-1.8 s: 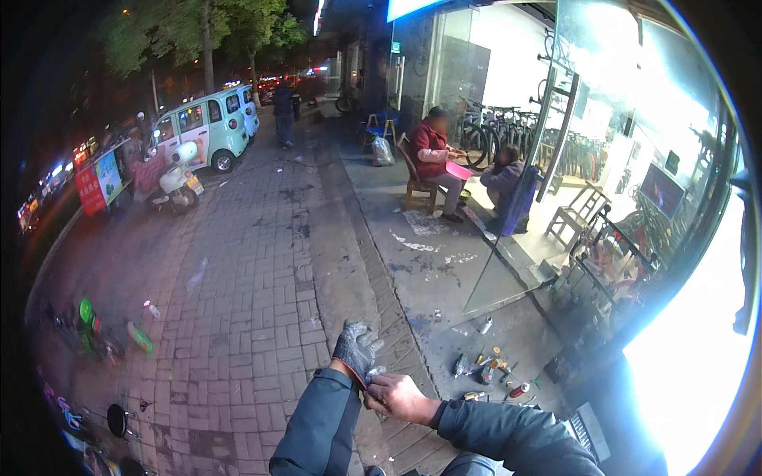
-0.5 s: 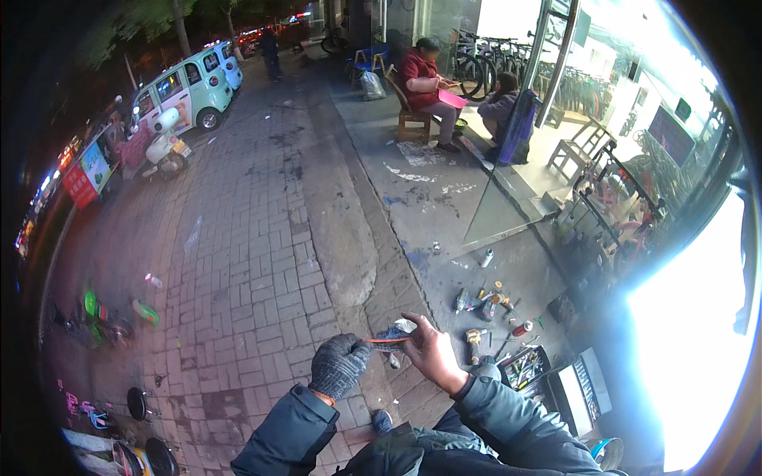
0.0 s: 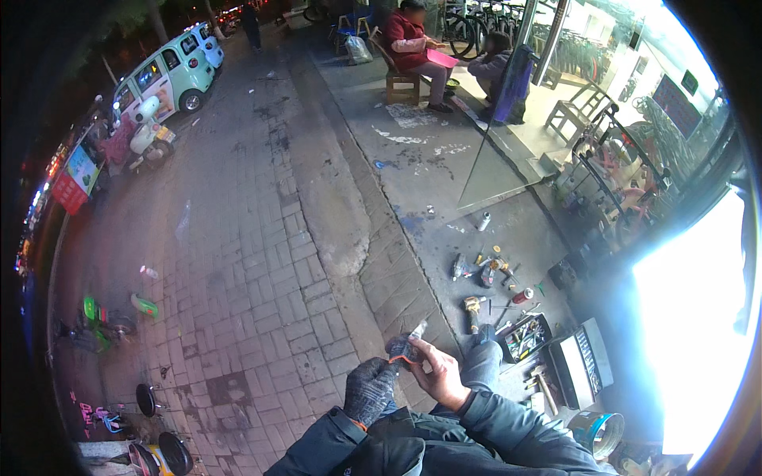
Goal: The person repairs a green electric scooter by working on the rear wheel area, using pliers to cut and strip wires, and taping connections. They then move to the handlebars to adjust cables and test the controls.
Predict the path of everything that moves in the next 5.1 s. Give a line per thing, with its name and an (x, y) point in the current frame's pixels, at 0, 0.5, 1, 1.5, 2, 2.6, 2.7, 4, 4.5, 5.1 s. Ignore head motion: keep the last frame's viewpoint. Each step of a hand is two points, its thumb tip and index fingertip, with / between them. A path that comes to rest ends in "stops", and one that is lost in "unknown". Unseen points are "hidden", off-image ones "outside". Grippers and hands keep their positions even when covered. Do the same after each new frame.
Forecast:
red spray can: (523, 296) (523, 296) (523, 296) (523, 296) (523, 296) (523, 296) (523, 296) (356, 301) (233, 310) (124, 339)
left hand: (394, 369)/(391, 374) (403, 373)/(405, 357) (394, 384)/(387, 380) (393, 387)/(389, 379) (422, 391)/(412, 385) (462, 347)/(457, 350) (468, 339)/(462, 342) (307, 386)/(304, 373) (214, 411)/(213, 403) (164, 410)/(161, 407)
right hand: (410, 363)/(411, 338) (414, 365)/(424, 348) (403, 375)/(405, 366) (405, 362)/(404, 362) (400, 340)/(378, 335) (447, 305)/(443, 304) (454, 302)/(457, 300) (345, 296)/(349, 281) (221, 314)/(220, 299) (120, 346)/(118, 335)

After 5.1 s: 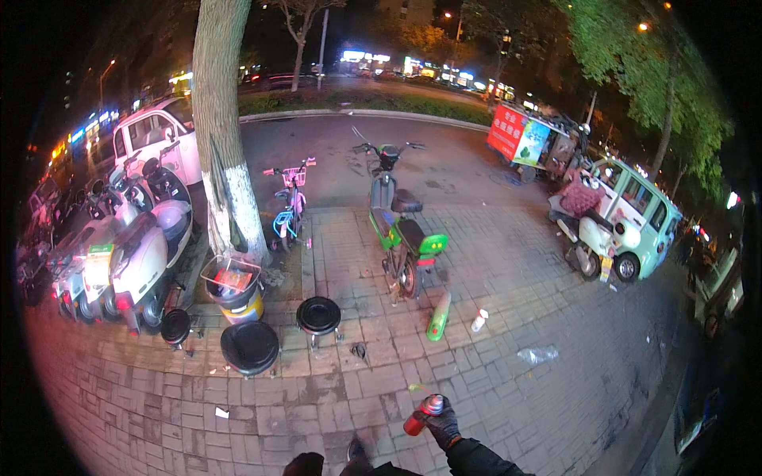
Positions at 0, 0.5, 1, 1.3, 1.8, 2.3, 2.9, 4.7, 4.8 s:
red spray can: (423, 415) (415, 272) (371, 206) (378, 200) (389, 219) (392, 214) hidden (392, 212) (392, 212)
thin silver brake cable: (358, 133) (358, 133) (358, 133) (358, 133) (358, 133) (352, 128) (370, 128) stops
left hand: (318, 466)/(321, 457) (342, 306)/(342, 304) (330, 244)/(328, 246) (332, 205)/(330, 208) (346, 184)/(344, 187) (355, 155)/(353, 159) (362, 139)/(357, 140) (369, 152)/(373, 152) (368, 153)/(372, 155)
right hand: (413, 414)/(428, 400) (425, 261)/(428, 264) (367, 205)/(373, 201) (374, 197)/(383, 198) (387, 217)/(392, 219) (393, 214)/(398, 219) (368, 150)/(367, 148) (365, 141)/(365, 142) (365, 143)/(365, 144)

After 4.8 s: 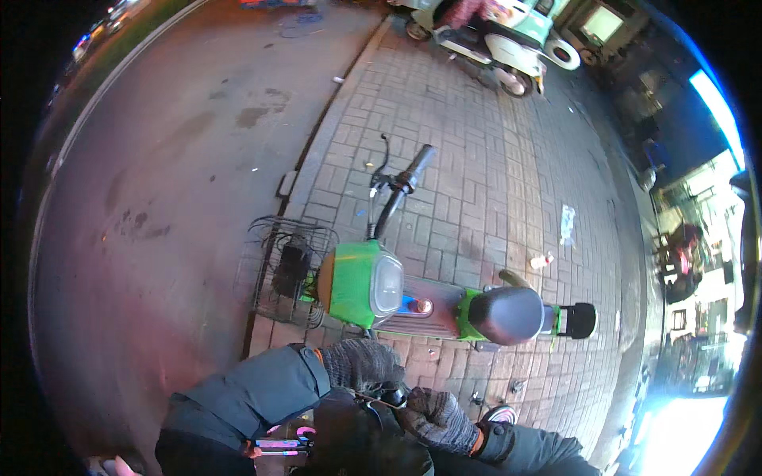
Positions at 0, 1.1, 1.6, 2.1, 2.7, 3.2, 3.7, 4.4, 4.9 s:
thin silver brake cable: (383, 403) (392, 412) (372, 429) (286, 371) outside (572, 451) (525, 390) hidden hidden
left hand: (387, 385)/(398, 373) (376, 394)/(384, 392) (347, 403)/(349, 396) (225, 403)/(227, 400) (350, 458)/(362, 456) (400, 388)/(396, 382) (419, 387)/(418, 377) (403, 392)/(396, 389) (389, 396)/(384, 386)
right hand: (404, 419)/(405, 417) (420, 475)/outside (402, 454)/(416, 432) (333, 393)/(325, 386) outside (548, 423)/(539, 415) (460, 365)/(459, 367) (455, 380)/(452, 391) (422, 408)/(426, 404)

